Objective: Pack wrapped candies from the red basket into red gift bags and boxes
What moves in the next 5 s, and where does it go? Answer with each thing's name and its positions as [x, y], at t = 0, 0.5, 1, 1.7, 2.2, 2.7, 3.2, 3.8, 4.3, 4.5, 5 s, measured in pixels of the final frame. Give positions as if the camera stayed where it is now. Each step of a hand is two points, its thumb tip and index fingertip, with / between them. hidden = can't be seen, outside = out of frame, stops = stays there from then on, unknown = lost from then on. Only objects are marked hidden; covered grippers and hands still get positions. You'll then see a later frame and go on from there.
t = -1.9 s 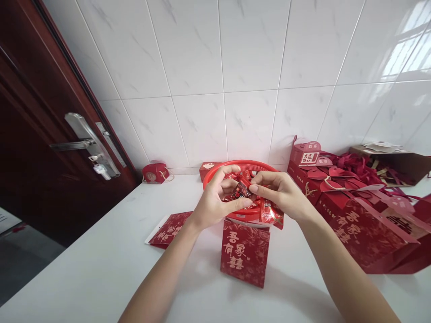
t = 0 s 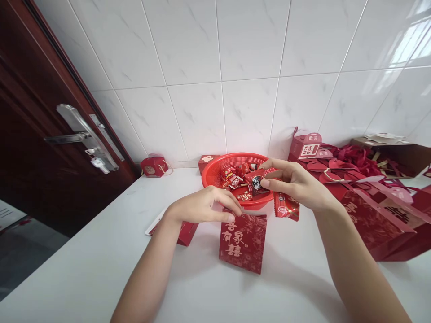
red patterned gift bag with gold characters: [242, 240] [244, 219] [244, 222] [244, 222] [244, 217] [244, 205] [409, 127] outside hidden hidden hidden
handful of red wrapped candies: [275, 194] [272, 201] [264, 194] hidden hidden hidden hidden hidden hidden hidden hidden
left hand: [235, 220]/[245, 220] [241, 204]/[247, 199] [240, 215]/[247, 197] [240, 215]/[247, 197] [235, 206]/[249, 184] [233, 183]/[238, 185] [226, 180]/[230, 176] [204, 168]/[204, 165] [201, 165]/[201, 165] [198, 164]/[198, 164] [195, 169]/[196, 165]
right hand: [259, 182]/[259, 179] [255, 190]/[254, 187] [249, 170]/[253, 178] [238, 183]/[239, 189] [254, 190]/[252, 181] [255, 180]/[267, 191] outside outside [293, 201]/[288, 199] [199, 240]/[200, 215] [200, 266]/[200, 214]

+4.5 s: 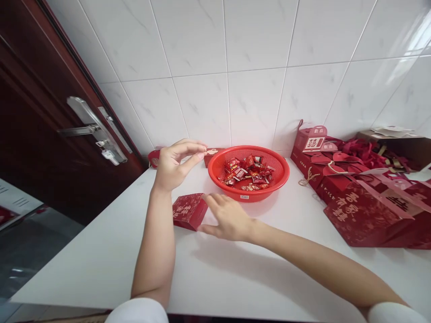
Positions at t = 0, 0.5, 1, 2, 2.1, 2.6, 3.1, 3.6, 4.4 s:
red patterned gift bag with gold characters: [189, 212] [196, 217] [235, 224] [239, 212] [235, 212] stops
handful of red wrapped candies with round logos: hidden hidden hidden hidden hidden hidden [254, 163] [259, 156] [264, 154]
left hand: [206, 152]/[206, 153] [203, 158]/[204, 155] [222, 194]/[215, 204] [243, 190]/[246, 185] [242, 183]/[245, 180] [235, 194]/[242, 186] [237, 186]/[241, 184] [238, 171]/[249, 167] [247, 170]/[252, 168]
right hand: [207, 224]/[207, 202] [208, 246]/[207, 201] [243, 264]/[255, 221] [274, 172]/[271, 175] [269, 167]/[265, 170] [257, 191]/[248, 187] [253, 170]/[255, 166] [255, 157]/[256, 158] [258, 153]/[260, 154]

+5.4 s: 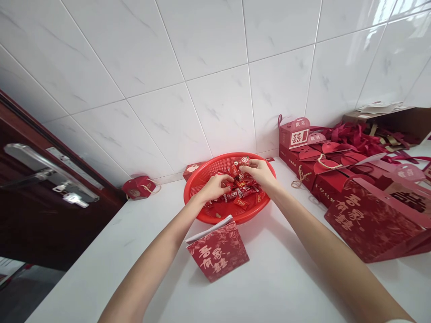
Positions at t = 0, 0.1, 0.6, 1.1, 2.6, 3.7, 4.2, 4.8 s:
left hand: [229, 189]/[235, 183] [230, 190]/[235, 184] [229, 177]/[230, 165] [225, 178]/[232, 167] [226, 185]/[224, 189] [234, 164]/[235, 158] [218, 184]/[218, 186] [226, 189]/[229, 182]

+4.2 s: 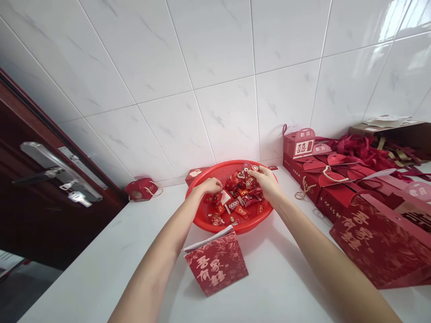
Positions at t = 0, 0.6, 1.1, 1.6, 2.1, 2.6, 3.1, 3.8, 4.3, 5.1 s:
handful of red wrapped candies with round logos: [251, 173] [251, 176] [250, 176] [251, 176] [251, 175] [244, 172] [232, 199] [235, 196] [238, 203] [231, 225]
red candy packet: hidden hidden hidden hidden [224, 193] [220, 170] [192, 198] [196, 198] hidden hidden
left hand: [220, 191]/[220, 193] [228, 196]/[231, 189] [222, 178]/[225, 182] [220, 186]/[223, 191] [220, 200]/[219, 196] [225, 174]/[223, 175] [209, 200]/[209, 191] [203, 197]/[211, 194] [196, 254]/[202, 255] [203, 266]/[227, 240]
right hand: [245, 170]/[246, 169] [246, 172]/[247, 171] [245, 171]/[246, 171] [245, 171]/[247, 171] [245, 171]/[246, 171] [238, 166]/[239, 167] [218, 195]/[219, 190] [221, 193]/[225, 185] [227, 213]/[231, 204] [223, 231]/[219, 229]

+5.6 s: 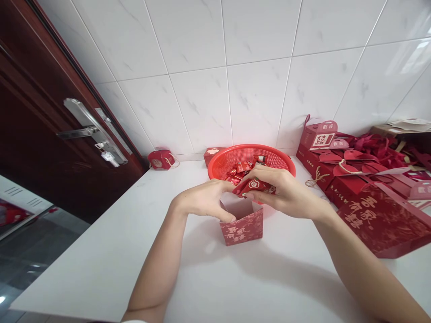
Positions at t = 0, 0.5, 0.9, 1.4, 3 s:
red patterned gift bag with gold characters: [242, 223] [242, 223] [245, 224] [241, 204] outside
left hand: [235, 219]/[244, 203] [235, 220]/[247, 200] [238, 213]/[250, 201] [232, 188]/[247, 164] [258, 208]/[264, 196]
right hand: [249, 192]/[240, 192] [243, 191]/[235, 191] [248, 186]/[243, 184] [254, 180]/[250, 171] outside

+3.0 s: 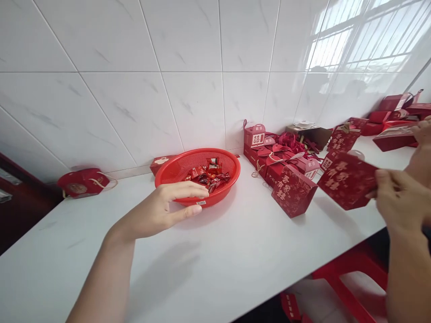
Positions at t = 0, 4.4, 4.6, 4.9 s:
right hand: [379, 167]/[370, 175] [257, 227]/[256, 232] [257, 225]/[256, 232] [256, 222]/[257, 231]

